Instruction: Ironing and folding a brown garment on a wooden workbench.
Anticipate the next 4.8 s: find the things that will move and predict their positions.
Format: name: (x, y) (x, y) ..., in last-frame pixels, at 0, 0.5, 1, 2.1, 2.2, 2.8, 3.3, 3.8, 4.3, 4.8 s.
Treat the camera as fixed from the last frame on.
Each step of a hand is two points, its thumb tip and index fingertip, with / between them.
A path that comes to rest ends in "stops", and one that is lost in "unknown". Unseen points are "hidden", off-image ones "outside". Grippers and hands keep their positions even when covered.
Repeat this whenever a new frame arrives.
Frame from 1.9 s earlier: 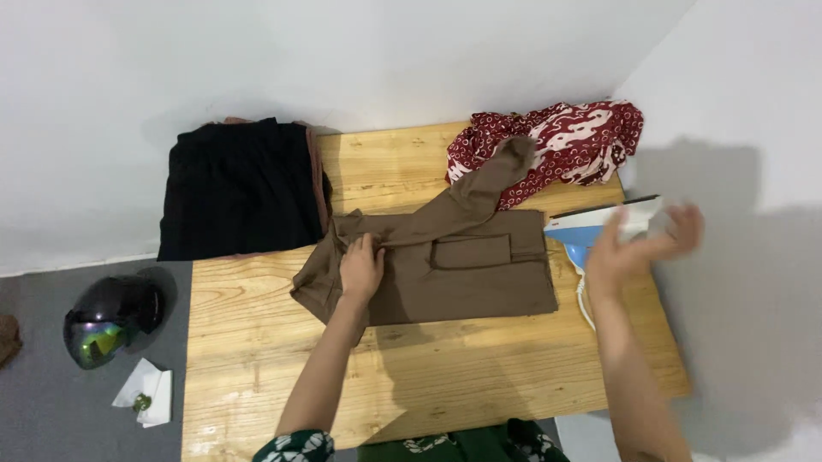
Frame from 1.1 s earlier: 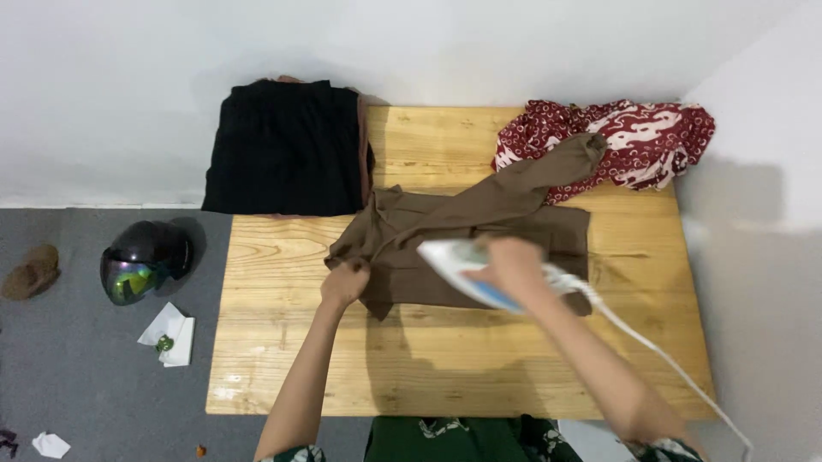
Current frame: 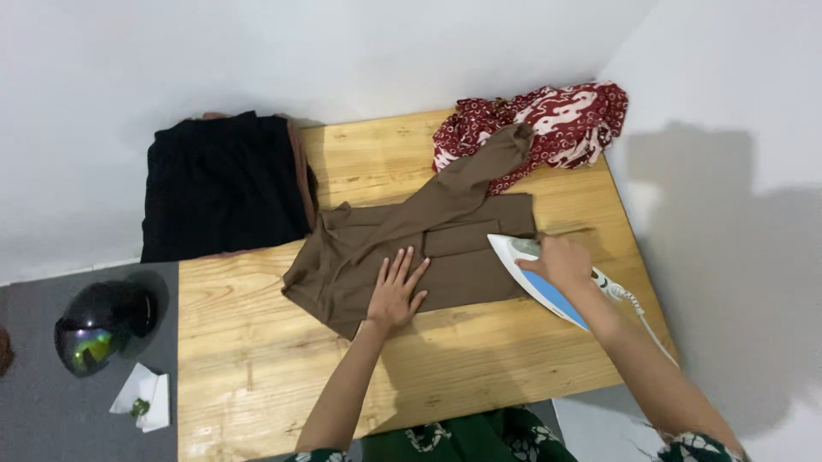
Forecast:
brown garment: (414, 254) (414, 254) (422, 262) (432, 265) (432, 266) (427, 259) (414, 267) (419, 262) (420, 269) (431, 277)
blue and white iron: (546, 276) (608, 204) (617, 219) (617, 219) (617, 219) (617, 219) (617, 219) (617, 219) (639, 215) (434, 280)
left hand: (426, 292)/(426, 258) (425, 291)/(425, 259) (360, 262)/(351, 242) (342, 277)/(344, 274) (345, 278)/(347, 274) (410, 258)/(407, 229) (419, 235)/(414, 217) (429, 240)/(436, 217) (527, 252)/(542, 228) (361, 294)/(339, 285)
right hand: (516, 267)/(542, 246) (613, 201)/(635, 203) (560, 215)/(574, 204) (633, 210)/(611, 225) (618, 221)/(604, 231) (592, 258)/(591, 253) (528, 277)/(535, 257) (602, 252)/(647, 253) (630, 238)/(654, 241) (407, 276)/(412, 249)

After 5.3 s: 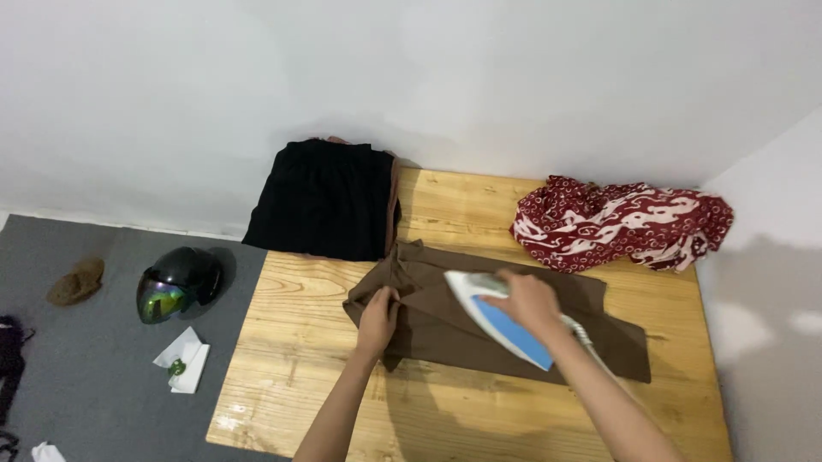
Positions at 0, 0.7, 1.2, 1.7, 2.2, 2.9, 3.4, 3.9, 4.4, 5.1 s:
brown garment: (482, 314) (476, 294) (476, 294) (476, 294) (476, 294) (478, 298) (477, 291) (470, 294) stops
blue and white iron: (503, 316) (537, 308) (633, 338) (660, 348) (699, 269) (704, 283) (704, 283) (704, 283) (703, 283) (569, 319)
left hand: (397, 302)/(394, 297) (445, 281)/(449, 263) (467, 280)/(467, 252) (466, 281)/(466, 252) (533, 308)/(534, 274) (540, 322)/(541, 287) (536, 298)/(534, 274) (538, 299)/(527, 279) (544, 333)/(548, 300) (509, 320)/(493, 281)
right hand: (481, 299)/(500, 276) (515, 287)/(540, 271) (617, 315)/(646, 304) (647, 323)/(680, 317) (701, 287)/(736, 286) (595, 343)/(650, 372) (569, 324)/(567, 312) (554, 342)/(554, 316) (693, 306)/(730, 309) (563, 303)/(586, 306)

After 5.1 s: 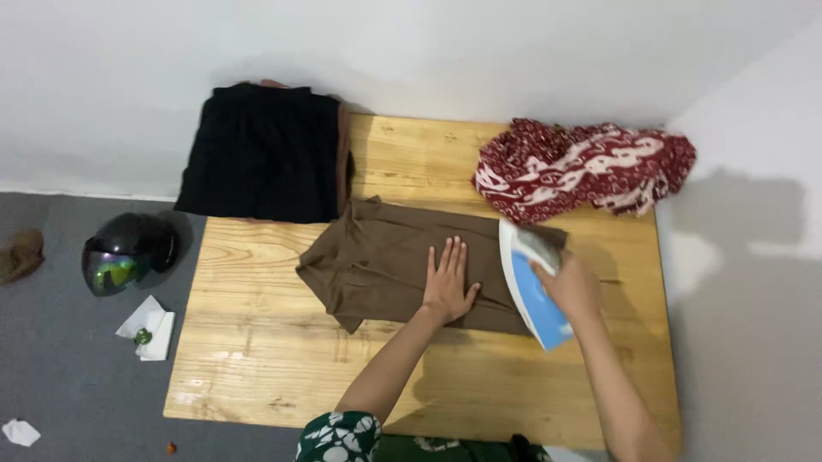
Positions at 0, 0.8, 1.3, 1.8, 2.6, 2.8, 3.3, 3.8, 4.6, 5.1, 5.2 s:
brown garment: (430, 269) (430, 269) (430, 269) (430, 269) (428, 263) (429, 265) (446, 272) (435, 272) (494, 273) stops
blue and white iron: (534, 282) (406, 273) (442, 289) (536, 266) (644, 229) (627, 242) (633, 248) stops
left hand: (477, 286)/(461, 247) (355, 274)/(337, 245) (372, 246)/(360, 217) (429, 264)/(431, 234) (349, 225)/(364, 196) (342, 221)/(356, 196) (347, 206)/(353, 201) (347, 201)/(353, 188) (521, 215)/(516, 205) (488, 208)/(478, 199) (471, 219)/(461, 209)
right hand: (528, 268)/(551, 269) (383, 254)/(413, 243) (437, 267)/(465, 267) (532, 241)/(561, 254) (623, 250)/(662, 257) (609, 257)/(643, 264) (379, 321)/(374, 302) (349, 335)/(342, 321) (546, 314)/(552, 308) (532, 314)/(551, 304) (531, 307)/(544, 300)

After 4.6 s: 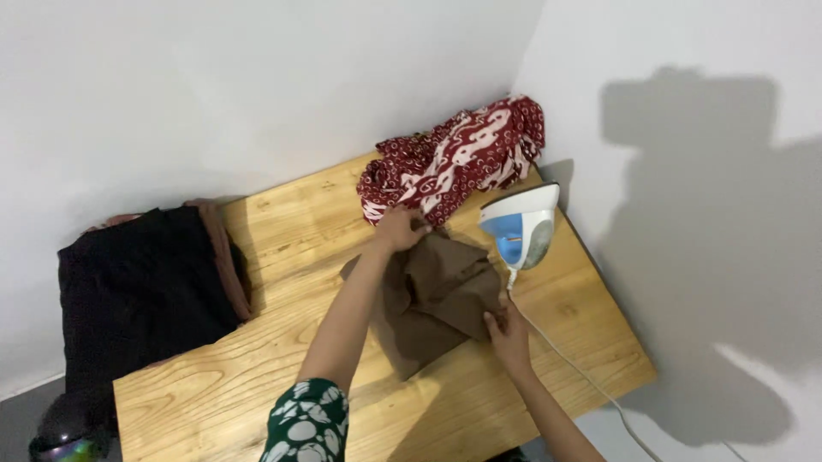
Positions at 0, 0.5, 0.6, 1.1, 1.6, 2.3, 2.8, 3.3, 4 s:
brown garment: (426, 295) (429, 285) (427, 290) (374, 303) stops
left hand: (428, 230)/(422, 222) (395, 237)/(385, 232) (384, 255)/(373, 248) (329, 305)/(308, 302) (370, 291)/(350, 279) (323, 269)/(322, 261) (388, 288)/(368, 263) (341, 282)/(329, 278) (332, 294)/(315, 271)
right hand: (489, 312)/(493, 304) (478, 317)/(491, 299) (475, 311)/(484, 298) (406, 265)/(408, 246) (399, 300)/(409, 264) (435, 249)/(437, 238) (417, 263)/(416, 250) (404, 275)/(403, 250) (410, 275)/(427, 232)

